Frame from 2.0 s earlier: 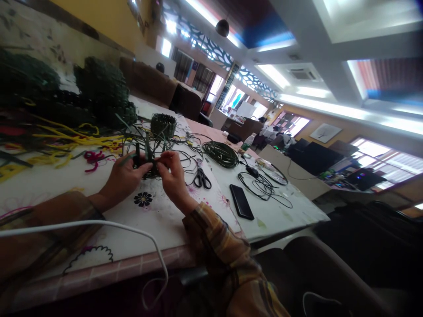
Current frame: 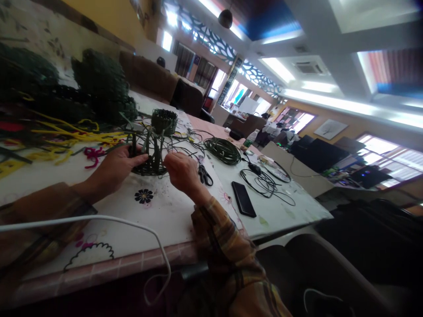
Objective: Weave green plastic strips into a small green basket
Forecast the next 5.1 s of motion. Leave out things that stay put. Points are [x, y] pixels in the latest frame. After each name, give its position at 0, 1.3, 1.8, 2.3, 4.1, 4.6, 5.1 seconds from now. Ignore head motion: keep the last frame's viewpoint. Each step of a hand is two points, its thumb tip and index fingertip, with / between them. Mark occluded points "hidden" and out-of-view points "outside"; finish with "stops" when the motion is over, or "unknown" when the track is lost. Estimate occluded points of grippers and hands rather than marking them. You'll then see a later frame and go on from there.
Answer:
partly woven green basket: [148, 158] [144, 159] [140, 155] [140, 153] [144, 151] stops
right hand: [166, 161]/[168, 170] [159, 166]/[149, 160] [152, 170]/[149, 160] [152, 162]/[149, 147] [148, 164]/[148, 164] stops

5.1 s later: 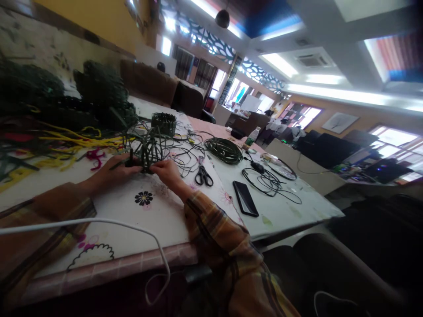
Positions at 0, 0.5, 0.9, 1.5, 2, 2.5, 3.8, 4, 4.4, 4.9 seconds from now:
partly woven green basket: [145, 154] [133, 158] [151, 159] [147, 166] [146, 168] [144, 163] stops
left hand: [144, 168]/[141, 165] [132, 153]/[131, 150] [146, 158]/[140, 142] [145, 160]/[141, 150] [145, 160]/[145, 153] [146, 161]/[140, 151] [143, 159]/[141, 157] [141, 156]/[141, 156] [142, 155]/[132, 143] [143, 157]/[144, 154]
right hand: [150, 167]/[149, 169] [136, 173]/[143, 153] [153, 158]/[160, 147] [152, 160]/[157, 155] [149, 161]/[155, 159] [148, 163]/[154, 158] [146, 167]/[148, 157] [147, 167]/[149, 158] [145, 169]/[146, 160] [143, 175]/[142, 166]

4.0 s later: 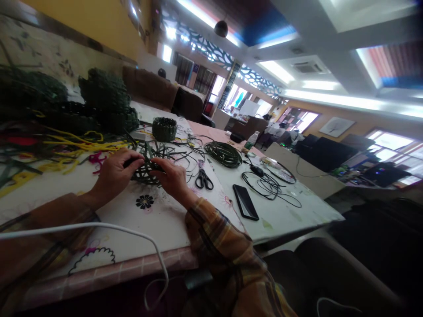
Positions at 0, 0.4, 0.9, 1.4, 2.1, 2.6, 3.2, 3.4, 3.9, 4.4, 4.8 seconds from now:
partly woven green basket: [146, 166] [146, 166] [146, 166] [145, 165] [147, 161] [147, 150] [148, 161] [148, 163] stops
left hand: [143, 160]/[143, 160] [144, 159]/[134, 146] [145, 160]/[146, 157] [143, 159]/[142, 159] [141, 157]/[139, 158] [138, 154]/[135, 155] [141, 157]/[141, 158] [141, 159]/[140, 153] [153, 169]/[149, 165] [153, 173]/[148, 160] [152, 171]/[150, 160]
right hand: [149, 170]/[150, 161] [146, 172]/[147, 163] [145, 178]/[144, 169] [154, 164]/[158, 169] [162, 161]/[161, 158] [159, 164]/[159, 159] [160, 165]/[166, 155] [159, 164]/[167, 157] [155, 165]/[163, 159] [158, 163]/[166, 161] [159, 161]/[167, 162]

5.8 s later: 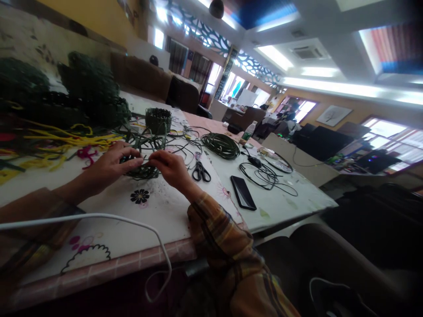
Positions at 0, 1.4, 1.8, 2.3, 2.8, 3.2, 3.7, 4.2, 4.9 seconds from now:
partly woven green basket: [143, 160] [145, 162] [151, 166] [156, 167] [155, 165] [154, 165] [148, 163] [147, 162] [147, 158]
left hand: [141, 161]/[141, 160] [150, 168]/[148, 168] [154, 173]/[150, 173] [153, 176]/[157, 156] [150, 168]/[148, 169] [147, 166]/[147, 160] [140, 160]/[139, 150] [139, 159]/[136, 153] [144, 171]/[142, 152]
right hand: [147, 161]/[147, 162] [158, 156]/[156, 161] [158, 152]/[160, 159] [164, 152]/[168, 158] [169, 155]/[172, 158] [168, 157]/[169, 161] [167, 154]/[163, 159] [153, 161]/[155, 162] [144, 173]/[153, 163]

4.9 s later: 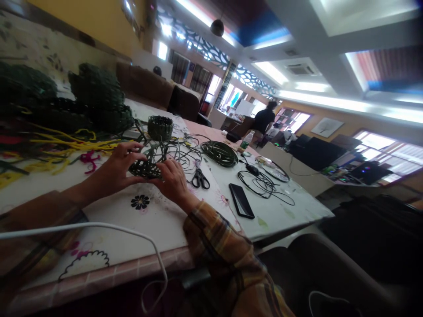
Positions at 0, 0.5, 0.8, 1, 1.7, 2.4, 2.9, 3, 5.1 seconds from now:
left hand: [146, 177]/[145, 158] [145, 173]/[146, 160] [146, 170]/[144, 164] [146, 171]/[139, 151] [143, 170]/[141, 161] [147, 171]/[144, 158] [147, 170]/[145, 159] [147, 170]/[145, 160] [146, 165]/[143, 167]
right hand: [146, 179]/[155, 169] [147, 178]/[156, 167] [148, 178]/[156, 166] [150, 176]/[157, 166] [151, 174]/[156, 169] [149, 175]/[155, 162] [150, 174]/[155, 165] stops

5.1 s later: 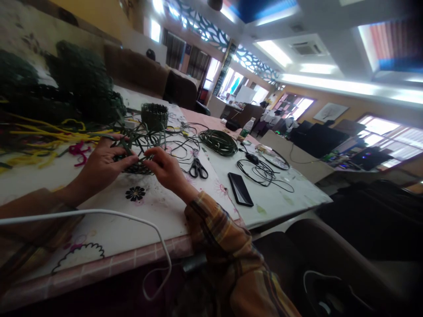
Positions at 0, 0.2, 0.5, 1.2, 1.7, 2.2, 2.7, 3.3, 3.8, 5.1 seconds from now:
partly woven green basket: [137, 155] [137, 154] [138, 155] [139, 157] [142, 158] [141, 162] [136, 163] [137, 162] [136, 164] hidden
thin green plastic strip: hidden hidden hidden hidden hidden hidden hidden hidden [146, 152] [211, 125]
left hand: [137, 155]/[135, 157] [132, 152]/[130, 157] [130, 151]/[127, 159] [134, 155]/[133, 157] [139, 161]/[139, 162] [139, 158]/[140, 161] [137, 157]/[135, 161] [144, 162]/[138, 164] unknown
right hand: [142, 162]/[143, 159] [146, 158]/[149, 159] [151, 156]/[151, 156] [153, 157]/[151, 148] [154, 159]/[154, 166] [139, 161]/[144, 170] [138, 173]/[139, 173] [139, 170]/[137, 173] [146, 163]/[144, 165] [213, 130]/[210, 137]

